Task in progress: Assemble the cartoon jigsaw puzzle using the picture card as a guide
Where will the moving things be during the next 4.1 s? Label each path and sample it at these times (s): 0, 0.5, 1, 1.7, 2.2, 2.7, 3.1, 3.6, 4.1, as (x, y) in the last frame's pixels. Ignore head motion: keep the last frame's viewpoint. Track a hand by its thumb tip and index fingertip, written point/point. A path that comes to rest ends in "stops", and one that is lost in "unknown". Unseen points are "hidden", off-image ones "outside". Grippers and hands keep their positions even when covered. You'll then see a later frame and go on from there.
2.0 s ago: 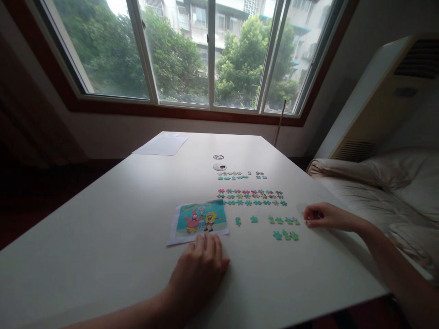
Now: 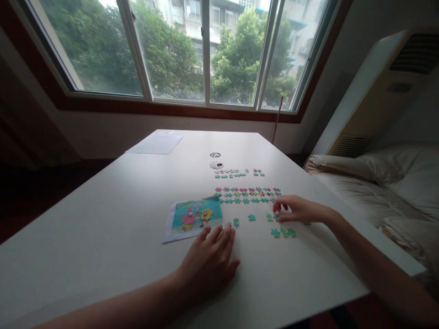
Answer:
green corner jigsaw piece: (236, 222) (236, 222) (233, 226) (236, 233) (236, 233) stops
green edge jigsaw piece: (277, 218) hidden hidden (255, 228) (254, 228) (246, 232) stops
left hand: (237, 258)/(235, 233) (238, 256)/(237, 229) (234, 256)/(235, 233) (230, 257)/(237, 242) (231, 257)/(238, 242) (233, 261)/(242, 245) (232, 260)/(244, 244) (232, 259)/(243, 244) (237, 275)/(246, 259)
right hand: (278, 218)/(276, 214) (276, 217)/(272, 213) (270, 213)/(270, 212) (252, 229)/(259, 229) (259, 230)/(254, 226) (250, 237)/(249, 232) (248, 237)/(245, 231) (250, 236)/(246, 237) (278, 204)/(277, 207)

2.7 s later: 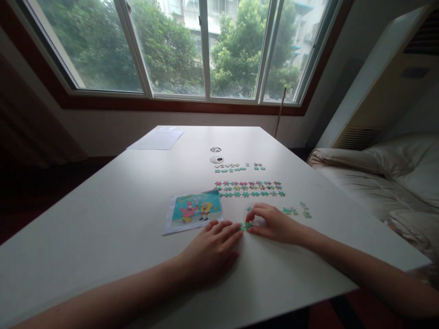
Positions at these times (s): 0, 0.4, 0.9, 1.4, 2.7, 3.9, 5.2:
green and yellow jigsaw piece: (285, 225) (285, 225) (285, 225) (285, 225) (285, 225) (285, 225) (260, 221)
left hand: (235, 253)/(244, 237) (234, 251)/(245, 236) (234, 250)/(244, 237) (238, 265)/(247, 251) (236, 263)/(245, 252) stops
right hand: (251, 229)/(250, 225) (249, 230)/(246, 224) (252, 229)/(247, 230) (280, 198)/(279, 200) (275, 206)/(273, 206) (296, 232)/(287, 222) (264, 223)/(260, 224)

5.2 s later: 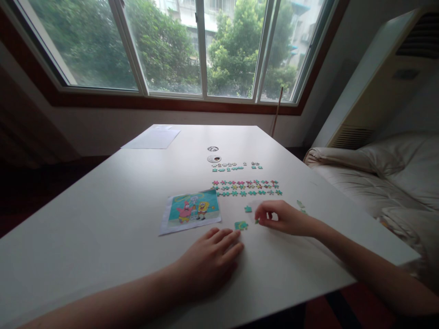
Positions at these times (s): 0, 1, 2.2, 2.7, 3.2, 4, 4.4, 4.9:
green and yellow jigsaw piece: (258, 219) (259, 220) (259, 220) (259, 220) (259, 220) (250, 222) stops
right hand: (261, 221)/(257, 222) (272, 205)/(270, 205) (273, 221)/(271, 214) (274, 220)/(272, 214) (266, 223)/(261, 214) (252, 230)/(252, 220) (250, 230)/(249, 221) (265, 223)/(264, 215)

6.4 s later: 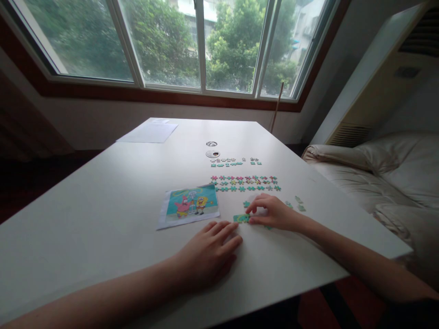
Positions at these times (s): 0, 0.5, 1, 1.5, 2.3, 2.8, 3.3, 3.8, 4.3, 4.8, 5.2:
small green jigsaw piece: (251, 218) (251, 218) (253, 217) (252, 218) (263, 202) stops
teal jigsaw piece: (268, 227) (268, 227) (268, 227) (268, 227) (268, 227) (268, 227) (268, 227) (261, 222) (260, 220) (250, 219) (250, 220)
right hand: (250, 222)/(248, 216) (250, 222)/(247, 216) (254, 221)/(251, 213) (250, 226)/(248, 218) (276, 197)/(276, 197) (276, 221)/(277, 217) (266, 217)/(264, 217) (266, 220)/(257, 222) (261, 227)/(260, 220) (250, 219)/(251, 218) (252, 215)/(252, 216)

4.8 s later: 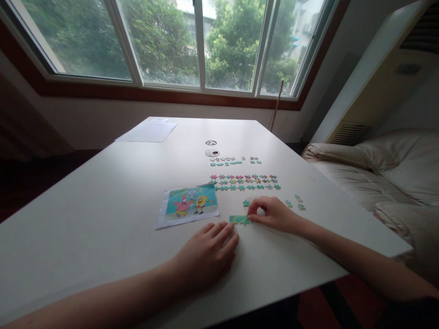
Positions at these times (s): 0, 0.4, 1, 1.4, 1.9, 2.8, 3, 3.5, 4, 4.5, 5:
teal jigsaw piece: (250, 218) (250, 219) (249, 219) (249, 219) (250, 219) (272, 207) stops
lime green jigsaw piece: (286, 221) (286, 221) (286, 221) (286, 221) (286, 221) (286, 221) (286, 221) (272, 221) (260, 220) (249, 220) (243, 219)
right hand: (250, 218)/(251, 217) (252, 214)/(252, 215) (267, 195)/(267, 196) (255, 218)/(254, 215) (250, 224)/(251, 217) (275, 206)/(275, 204) (281, 216)/(285, 213) (276, 222)/(272, 227) (264, 227)/(264, 220) (253, 219)/(253, 220) (248, 217)/(247, 217)

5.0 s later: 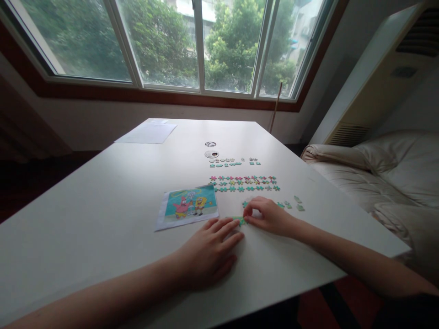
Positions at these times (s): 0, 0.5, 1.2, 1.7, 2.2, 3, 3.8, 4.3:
green jigsaw piece: (281, 205) (281, 205) (281, 205) (281, 205) (281, 205) (280, 207) (260, 218) (261, 217)
left hand: (232, 258)/(245, 239) (233, 257)/(244, 240) (230, 251)/(236, 241) (229, 251)/(236, 241) (223, 253)/(231, 240) (228, 251)/(231, 238) stops
right hand: (247, 218)/(247, 219) (247, 219)/(246, 220) (286, 199)/(285, 202) (290, 207)/(286, 202) (292, 213)/(290, 208) (283, 211)/(278, 209) (264, 222)/(257, 221) (266, 219)/(259, 220)

